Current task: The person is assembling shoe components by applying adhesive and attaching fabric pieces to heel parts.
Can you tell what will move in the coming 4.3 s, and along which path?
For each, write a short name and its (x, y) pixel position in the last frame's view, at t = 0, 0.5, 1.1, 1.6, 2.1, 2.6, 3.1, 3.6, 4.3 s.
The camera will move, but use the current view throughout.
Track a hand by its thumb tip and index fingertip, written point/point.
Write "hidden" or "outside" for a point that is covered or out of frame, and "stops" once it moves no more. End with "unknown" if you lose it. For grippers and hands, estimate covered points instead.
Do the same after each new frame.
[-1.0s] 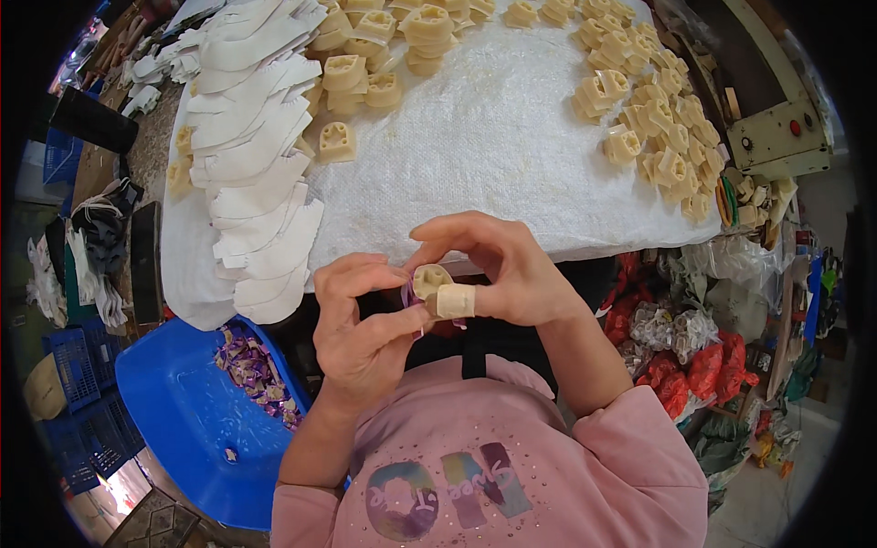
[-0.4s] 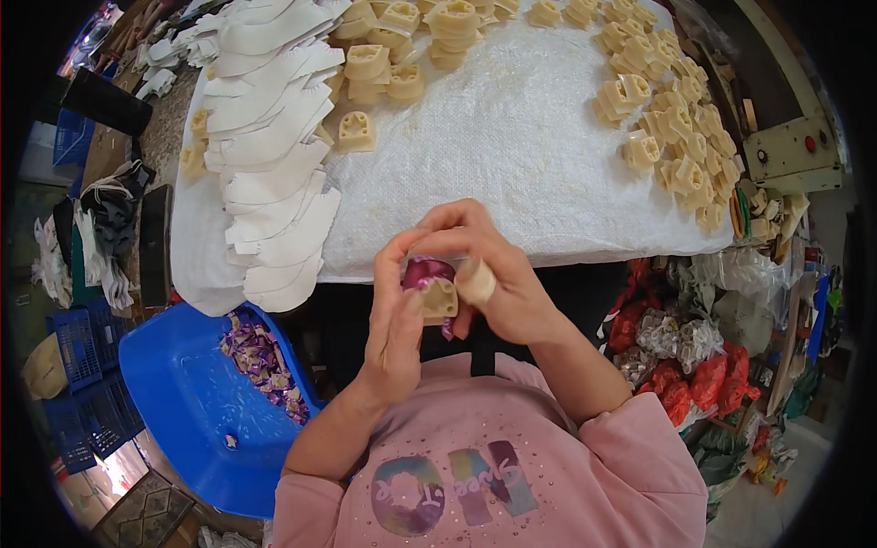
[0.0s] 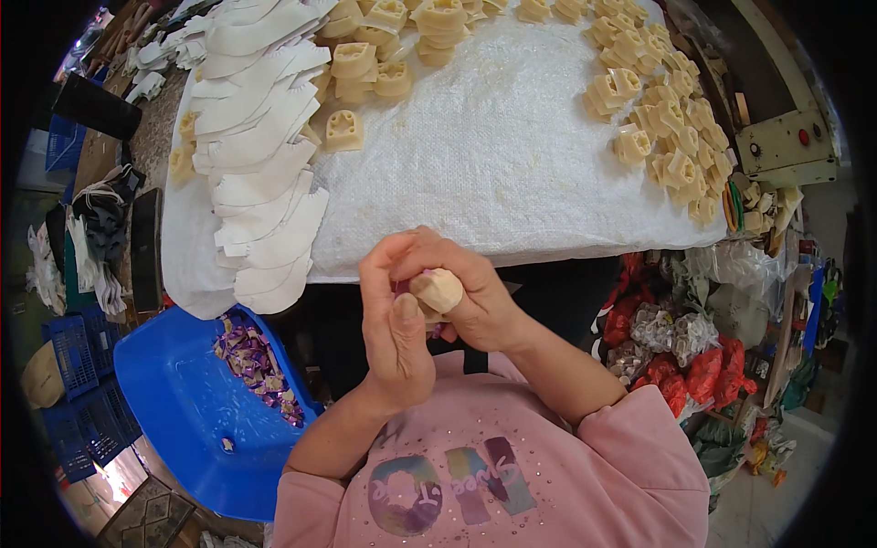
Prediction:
beige heel block with shiny purple covering: (426, 301) (399, 275) (402, 267) (425, 285) (426, 285) (415, 274) (400, 270) (384, 268) (230, 351)
left hand: (403, 302)/(412, 234) (384, 271)/(385, 218) (440, 307)/(369, 214) (421, 294)/(413, 246) (456, 285)/(415, 261) (444, 268)/(396, 257) (418, 288)/(408, 274) (384, 291)/(383, 262) (238, 352)/(214, 333)
right hand: (414, 292)/(392, 284) (418, 278)/(391, 244) (408, 273)/(418, 258) (433, 254)/(433, 262) (444, 247)/(421, 249) (437, 255)/(406, 235) (423, 285)/(394, 246) (381, 299)/(392, 268) (340, 215)/(331, 188)

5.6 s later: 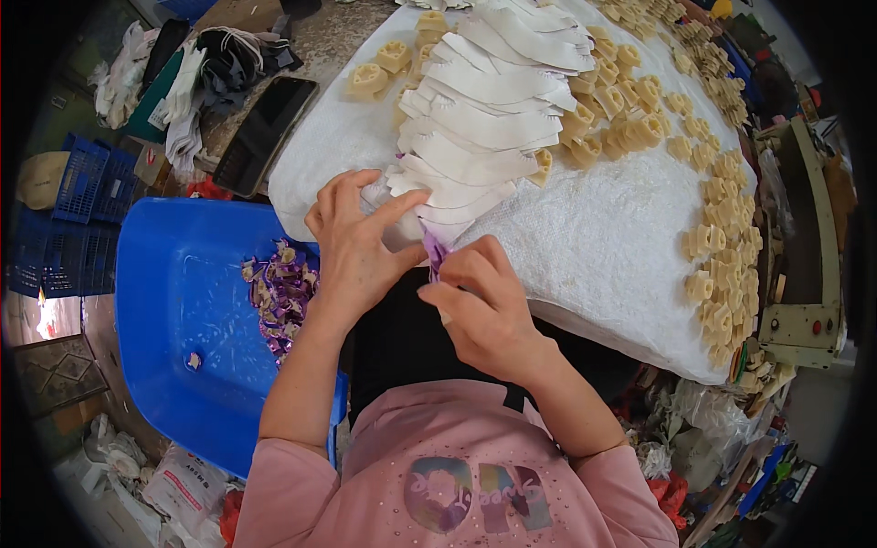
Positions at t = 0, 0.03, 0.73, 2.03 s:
curved purple fabric strip with white backing: (434, 249) (433, 252) (397, 225) (496, 251)
left hand: (414, 252)/(422, 201) (413, 253)/(421, 201) (416, 253)/(414, 195) (508, 253)/(527, 249)
right hand: (446, 306)/(427, 289) (448, 310)/(430, 293) (434, 237)/(419, 203) (620, 197)/(648, 155)

